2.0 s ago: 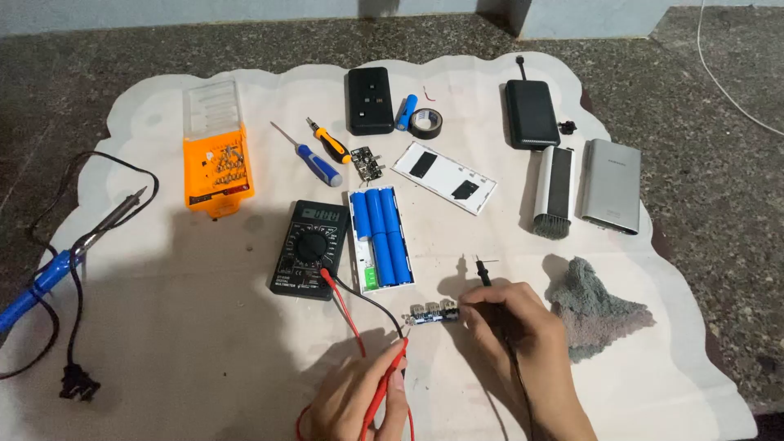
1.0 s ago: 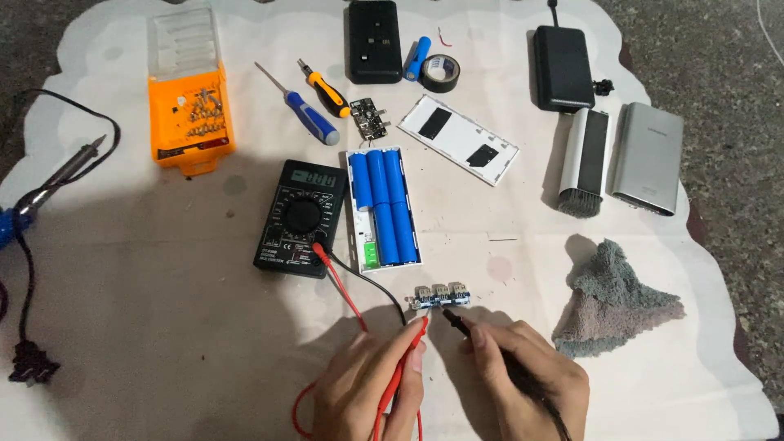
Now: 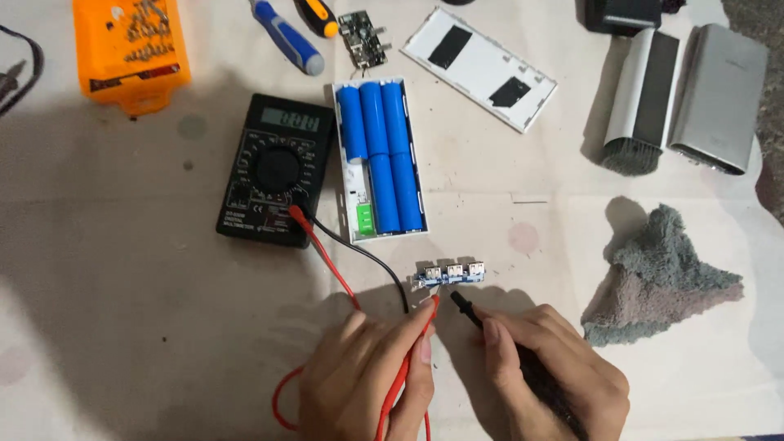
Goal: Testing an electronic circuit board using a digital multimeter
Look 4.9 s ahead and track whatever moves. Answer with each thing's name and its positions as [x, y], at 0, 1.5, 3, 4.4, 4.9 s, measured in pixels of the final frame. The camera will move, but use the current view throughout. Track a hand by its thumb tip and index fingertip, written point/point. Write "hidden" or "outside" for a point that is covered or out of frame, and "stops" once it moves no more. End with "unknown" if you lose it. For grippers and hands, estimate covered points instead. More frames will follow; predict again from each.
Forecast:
red multimeter probe: [410, 353] [405, 382] [407, 355] [417, 332] [414, 333]
black multimeter probe: [502, 341] [507, 350] [522, 337] [511, 332] [519, 330]
left hand: [416, 333]/[431, 303] [423, 366]/[435, 325] [422, 349]/[432, 303] [424, 325]/[447, 295] [423, 326]/[445, 292]
right hand: [486, 319]/[478, 324] [486, 335]/[473, 324] [499, 332]/[494, 302] [486, 328]/[482, 298] [495, 325]/[492, 297]

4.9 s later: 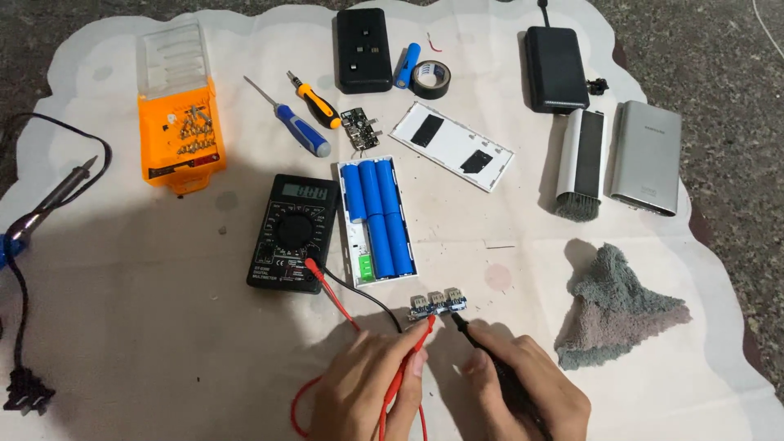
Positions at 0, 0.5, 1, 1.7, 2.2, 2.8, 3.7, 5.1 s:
red multimeter probe: [407, 360] [406, 361] [406, 360] [417, 367] [418, 367] [405, 370] [397, 370] [392, 377]
black multimeter probe: [492, 355] [493, 353] [493, 356] [494, 359] [509, 359] [503, 359] [488, 361] [475, 365]
left hand: [413, 354]/[430, 325] [417, 358]/[428, 324] [412, 356]/[431, 326] [430, 360]/[444, 324] [429, 360]/[443, 324] [414, 360]/[427, 330] [408, 358]/[423, 332] [396, 359]/[411, 337]
right hand: [473, 351]/[470, 328] [476, 352]/[470, 330] [479, 352]/[471, 332] [481, 354]/[467, 335] [494, 354]/[484, 337] [492, 354]/[479, 335] [471, 359]/[464, 335] [457, 362]/[449, 339]

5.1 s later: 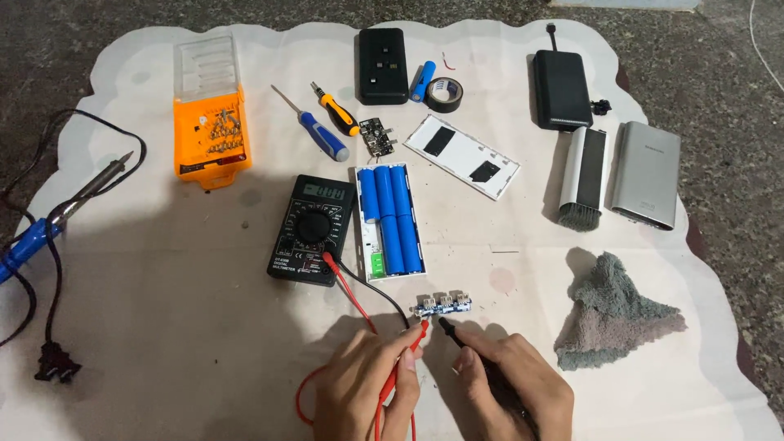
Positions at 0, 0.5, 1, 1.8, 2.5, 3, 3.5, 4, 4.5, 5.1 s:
red multimeter probe: [401, 364] [396, 367] [395, 366] [379, 367] [392, 365] [397, 363] [378, 341] [398, 324] [390, 323] [386, 325]
left hand: [405, 347]/[420, 327] [405, 347]/[415, 329] [403, 351]/[413, 328] [387, 352]/[395, 329] [398, 357]/[415, 332] [402, 356]/[421, 329] [377, 341]/[393, 316] [400, 314]/[427, 304] [386, 311]/[418, 304] [386, 317]/[414, 304]
right hand: [462, 354]/[455, 333] [465, 352]/[453, 337] [468, 353]/[456, 336] [469, 352]/[457, 332] [469, 354]/[457, 335] [476, 353]/[469, 335] [480, 353]/[471, 337] [483, 355]/[471, 343] [478, 354]/[467, 349] [484, 361]/[471, 346]

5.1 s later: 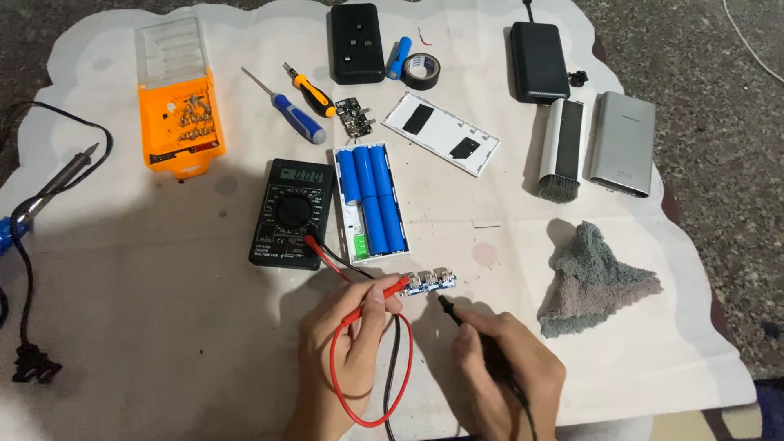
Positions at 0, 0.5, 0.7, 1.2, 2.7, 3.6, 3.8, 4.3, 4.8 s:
red multimeter probe: [370, 303] [373, 308] [376, 316] [375, 324] [379, 339] [380, 336] [380, 334] [388, 330] [414, 325]
black multimeter probe: [475, 334] [473, 333] [473, 333] [462, 343] [478, 354] [474, 345] [474, 345] [479, 343] [490, 350]
blue circuit board with USB ports: [428, 284] [428, 284] [431, 288] [431, 291] [436, 303] [434, 299] stops
left hand: [369, 295]/[397, 281] [373, 298]/[403, 286] [373, 309]/[403, 296] [377, 319]/[400, 300] [379, 326]/[409, 319] [375, 324]/[407, 319] [375, 325]/[406, 316] [387, 320]/[417, 307] [420, 320]/[441, 300]
right hand: [467, 331]/[455, 318] [464, 328]/[449, 317] [464, 328]/[449, 319] [449, 342]/[450, 319] [466, 345]/[463, 330] [467, 341]/[465, 322] [467, 338]/[465, 322] [474, 337]/[473, 323] [489, 340]/[483, 328]

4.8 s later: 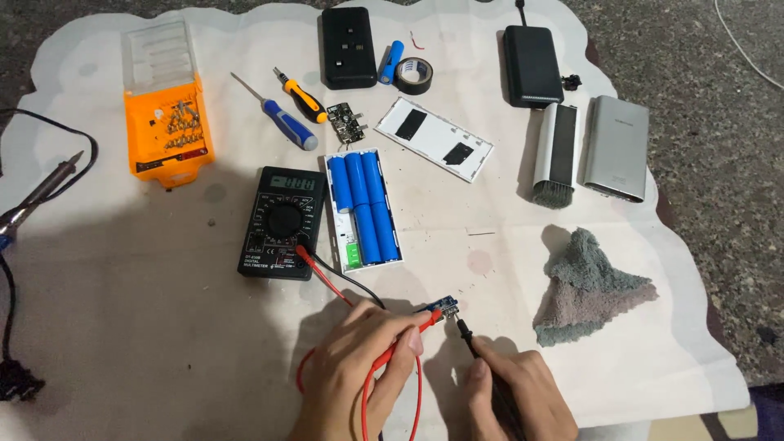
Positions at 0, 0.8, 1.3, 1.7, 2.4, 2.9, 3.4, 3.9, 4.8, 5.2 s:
red multimeter probe: [405, 339] [408, 342] [377, 340] [380, 363] [376, 355] [372, 363] [375, 351] [372, 305] [369, 329] [367, 334]
black multimeter probe: [484, 363] [486, 368] [482, 368] [478, 364] [474, 363] [484, 358] [472, 365] [450, 360] stops
blue circuit board with USB ports: [432, 310] [434, 310] [431, 310] [428, 305] [426, 302] [430, 301] [422, 304] [415, 290] stops
left hand: [411, 334]/[433, 313] [415, 337]/[432, 323] [377, 337]/[402, 320] [381, 353]/[402, 336] [382, 345]/[395, 330] [378, 349]/[387, 328] [389, 339]/[398, 312] [384, 300]/[404, 283] [374, 324]/[390, 312] [375, 328]/[392, 310]
right hand: [483, 353]/[477, 340] [476, 359]/[472, 344] [470, 360]/[469, 345] [469, 359]/[468, 343] [466, 357]/[465, 340] [480, 368]/[472, 335] [458, 364]/[452, 343] [432, 357]/[421, 334] [441, 354]/[436, 333] [434, 353]/[429, 336]

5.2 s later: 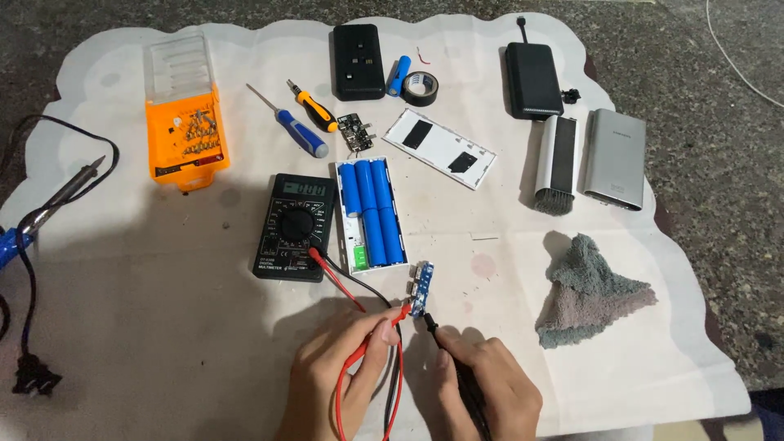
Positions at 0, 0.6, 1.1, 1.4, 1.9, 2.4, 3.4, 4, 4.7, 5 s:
red multimeter probe: [377, 333] [373, 343] [369, 345] [368, 344] [370, 345] [368, 348] [373, 346] [369, 347] [371, 324] [407, 206]
black multimeter probe: [453, 355] [453, 359] [450, 360] [449, 360] [442, 360] [444, 356] [438, 350] [445, 355] [460, 256] [480, 207]
blue circuit board with USB ports: [420, 289] [415, 291] [415, 291] [415, 291] [415, 291] [415, 291] [415, 291] [415, 291] [425, 275] [449, 197]
left hand: [384, 328]/[401, 311] [375, 336]/[392, 332] [370, 336]/[389, 337] [370, 332]/[393, 323] [368, 337]/[389, 326] [366, 331]/[390, 327] [375, 324]/[390, 338] [371, 332]/[393, 330] [383, 314]/[393, 299] [436, 198]/[438, 182]
right hand: [441, 352]/[436, 336] [442, 358]/[438, 338] [439, 358]/[435, 340] [439, 354]/[435, 339] [432, 369]/[419, 344] [432, 362]/[425, 342] [433, 355]/[425, 341] [438, 348]/[429, 334] [441, 277]/[430, 264] [466, 199]/[445, 180]

